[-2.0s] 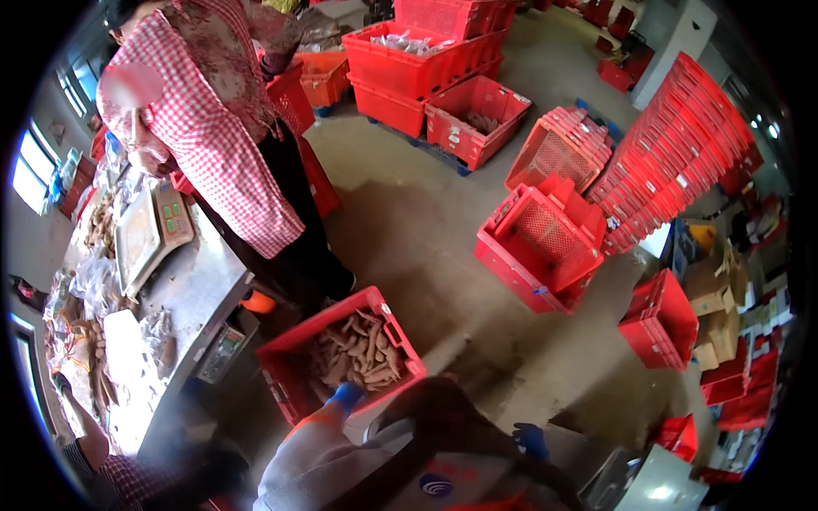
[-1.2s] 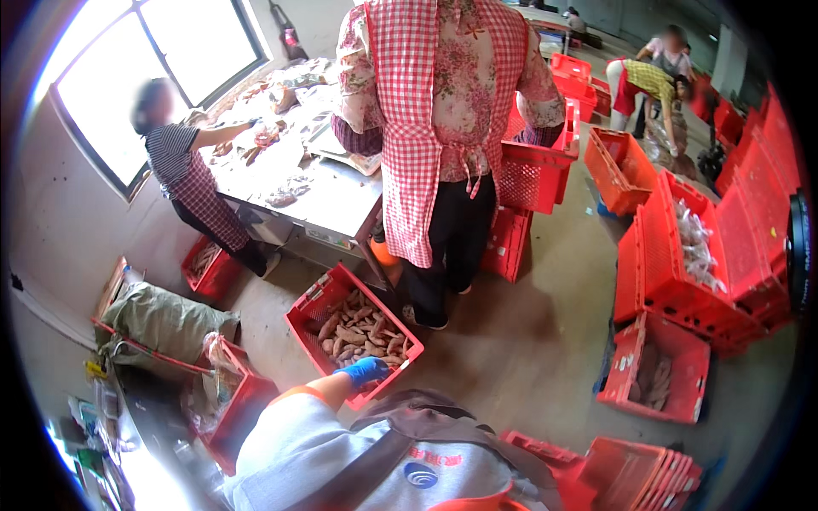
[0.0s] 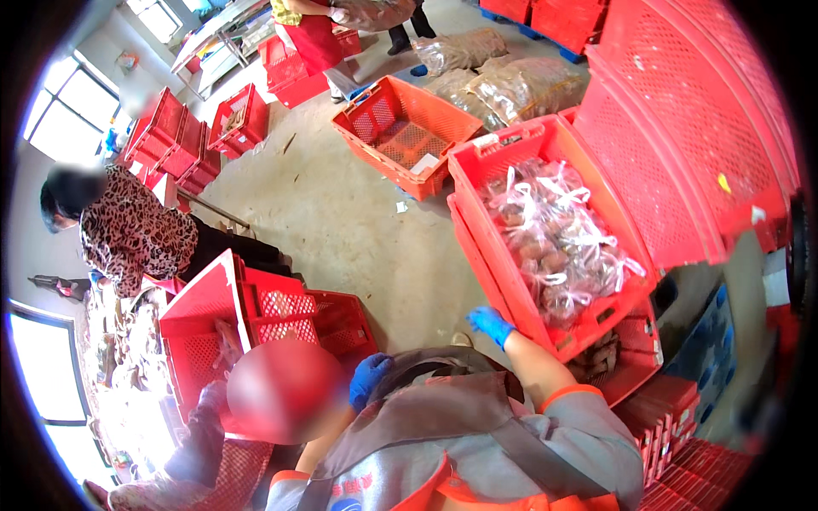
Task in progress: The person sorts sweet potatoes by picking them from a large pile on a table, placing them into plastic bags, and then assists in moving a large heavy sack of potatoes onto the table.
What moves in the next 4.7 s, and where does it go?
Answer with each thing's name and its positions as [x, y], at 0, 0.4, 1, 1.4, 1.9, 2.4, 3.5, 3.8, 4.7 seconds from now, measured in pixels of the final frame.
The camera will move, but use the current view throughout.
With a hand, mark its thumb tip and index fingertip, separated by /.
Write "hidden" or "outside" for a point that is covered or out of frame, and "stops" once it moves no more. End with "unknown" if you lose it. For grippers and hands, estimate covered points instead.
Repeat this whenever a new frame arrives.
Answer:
orange plastic crate: [406, 134] [406, 134] [406, 134] [407, 147] [389, 108] [390, 100] [383, 95] [379, 95] [373, 30]
left hand: [389, 363]/[392, 361] [394, 252]/[394, 252] [318, 245]/[321, 252] [318, 243]/[324, 250] [328, 194]/[333, 200] [315, 202]/[316, 207] [269, 197]/[274, 201] [257, 158]/[261, 162] [288, 68]/[291, 72]
right hand: [468, 314]/[467, 317] [425, 221]/[420, 227] [445, 177]/[447, 181] [459, 176]/[459, 183] [412, 103]/[412, 107] [399, 67]/[399, 74] [393, 63]/[394, 65] [387, 62]/[386, 64] [364, 1]/[366, 5]

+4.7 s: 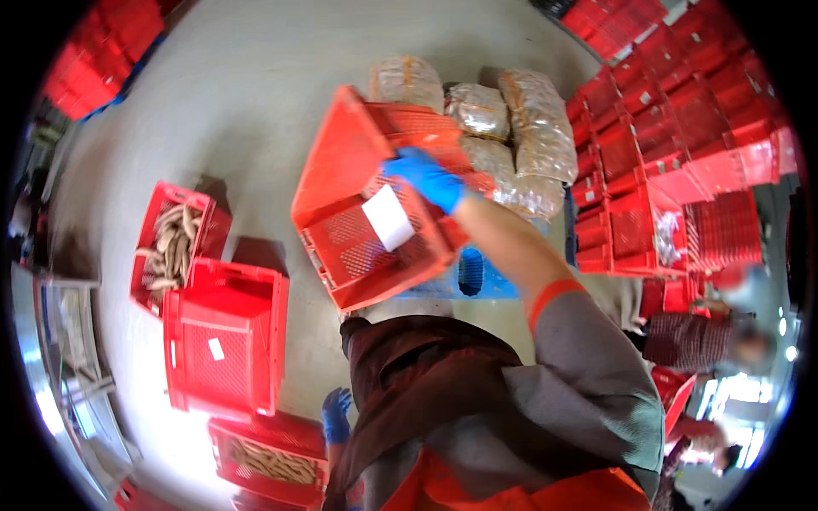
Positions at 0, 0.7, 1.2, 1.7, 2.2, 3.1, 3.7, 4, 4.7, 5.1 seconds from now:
orange plastic crate: [377, 202] [300, 200] [252, 203] [254, 192] stops
large sack of sweet potatoes: [539, 125] [539, 125] [539, 125] [539, 125] [539, 125] [539, 125] [539, 125] [539, 125] [538, 129] [534, 154]
left hand: [336, 393]/[340, 388] [291, 381]/[299, 381] [280, 385]/[288, 385] [277, 336]/[282, 334] [268, 306]/[271, 309] [381, 286]/[380, 289] [496, 280]/[492, 282] [508, 246]/[506, 250] [505, 153]/[499, 151] [517, 140]/[512, 143]
right hand: [382, 168]/[388, 175] [240, 215]/[244, 215] [218, 248]/[222, 242] [404, 292]/[406, 289] [468, 331]/[468, 332] [490, 398]/[486, 395] [528, 367]/[519, 366] [521, 353]/[513, 353] [558, 152]/[566, 151] [575, 154]/[566, 155]

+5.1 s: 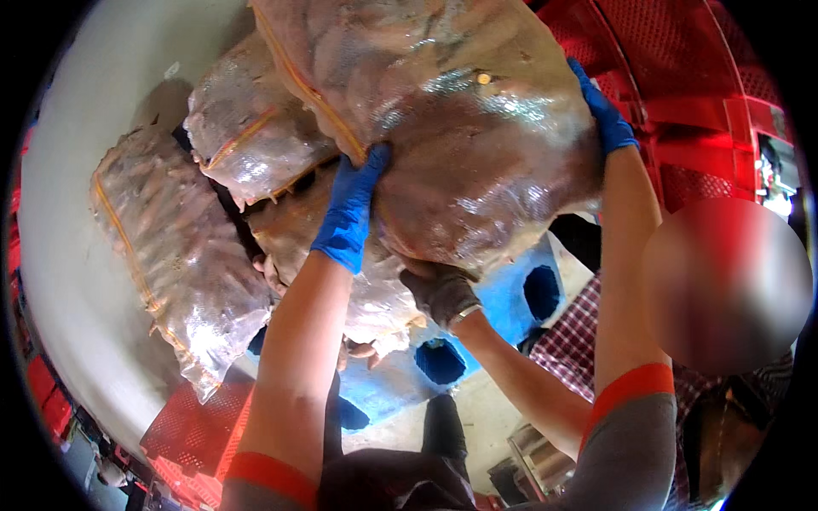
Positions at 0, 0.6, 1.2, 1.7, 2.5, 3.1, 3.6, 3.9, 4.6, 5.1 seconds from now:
large sack of sweet potatoes: [454, 115] [511, 214] [559, 276] [547, 281] [533, 341] [639, 377] [668, 338] [671, 311] [691, 254] [708, 246]
left hand: [382, 149]/[377, 138] [503, 370]/[512, 358] [473, 276]/[458, 252] [465, 289]/[452, 279] [438, 444]/[440, 448] [584, 480]/[583, 474] [620, 427]/[618, 426] [644, 393]/[641, 395] [695, 326]/[692, 325] [720, 281]/[715, 284]
right hand: [572, 66]/[544, 67] [652, 249]/[639, 242] [566, 324]/[605, 307] [510, 374]/[535, 355] [466, 454]/[449, 447] [589, 472]/[586, 468] [624, 428]/[619, 415] [647, 394]/[643, 380] [679, 318]/[676, 296] [705, 287]/[709, 263]

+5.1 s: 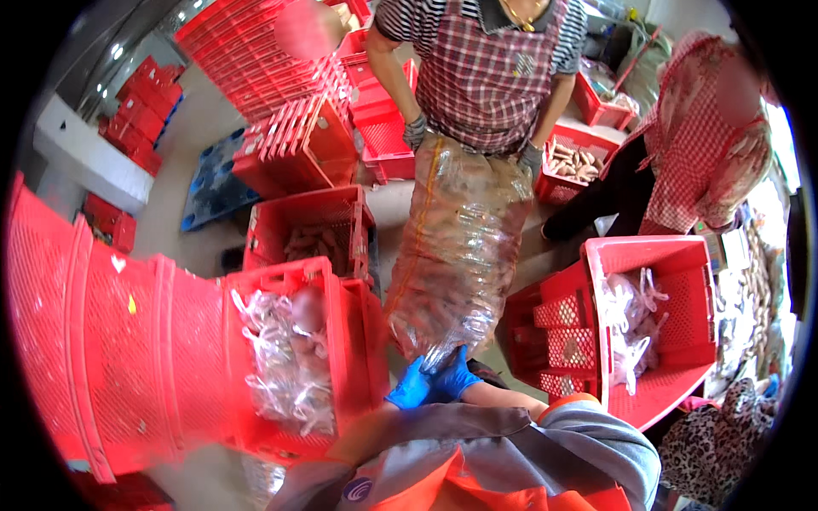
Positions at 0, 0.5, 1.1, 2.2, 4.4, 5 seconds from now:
large sack of sweet potatoes: [458, 249] [471, 176] [487, 111] [536, 88] [654, 116] [674, 114]
left hand: [435, 360]/[448, 352] [448, 269]/[460, 271] [454, 165]/[465, 173] [488, 107]/[493, 111] [619, 107]/[620, 110] [640, 89]/[641, 93]
right hand: [465, 342]/[426, 342] [481, 260]/[439, 258] [483, 164]/[452, 166] [513, 113]/[494, 111] [634, 88]/[634, 86] [644, 88]/[642, 89]

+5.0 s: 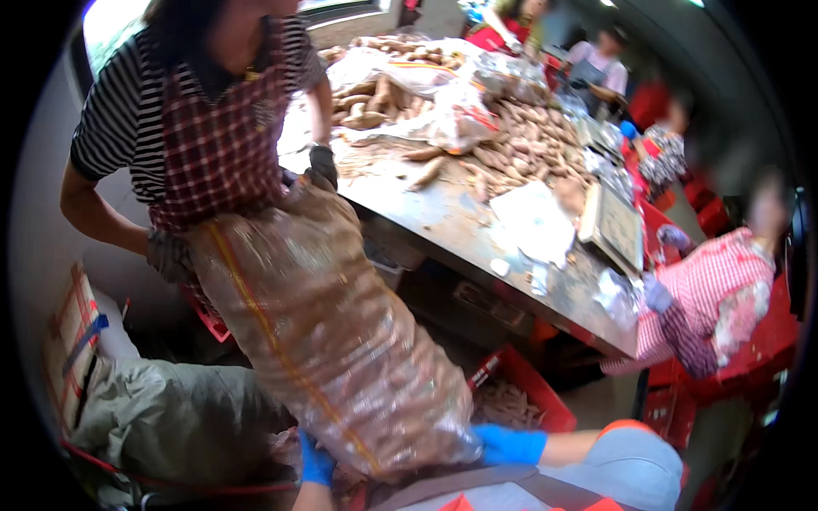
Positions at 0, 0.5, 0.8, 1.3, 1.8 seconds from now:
large sack of sweet potatoes: [332, 332] [471, 114] [462, 103] [464, 89] [464, 84]
left hand: [299, 430]/[314, 424] [434, 204]/[454, 207] [473, 148]/[476, 136] [470, 107]/[466, 88] [479, 112]/[476, 84]
right hand: [460, 434]/[445, 436] [594, 149]/[584, 146] [555, 141]/[567, 136] [557, 126]/[559, 123] [538, 158]/[538, 154]

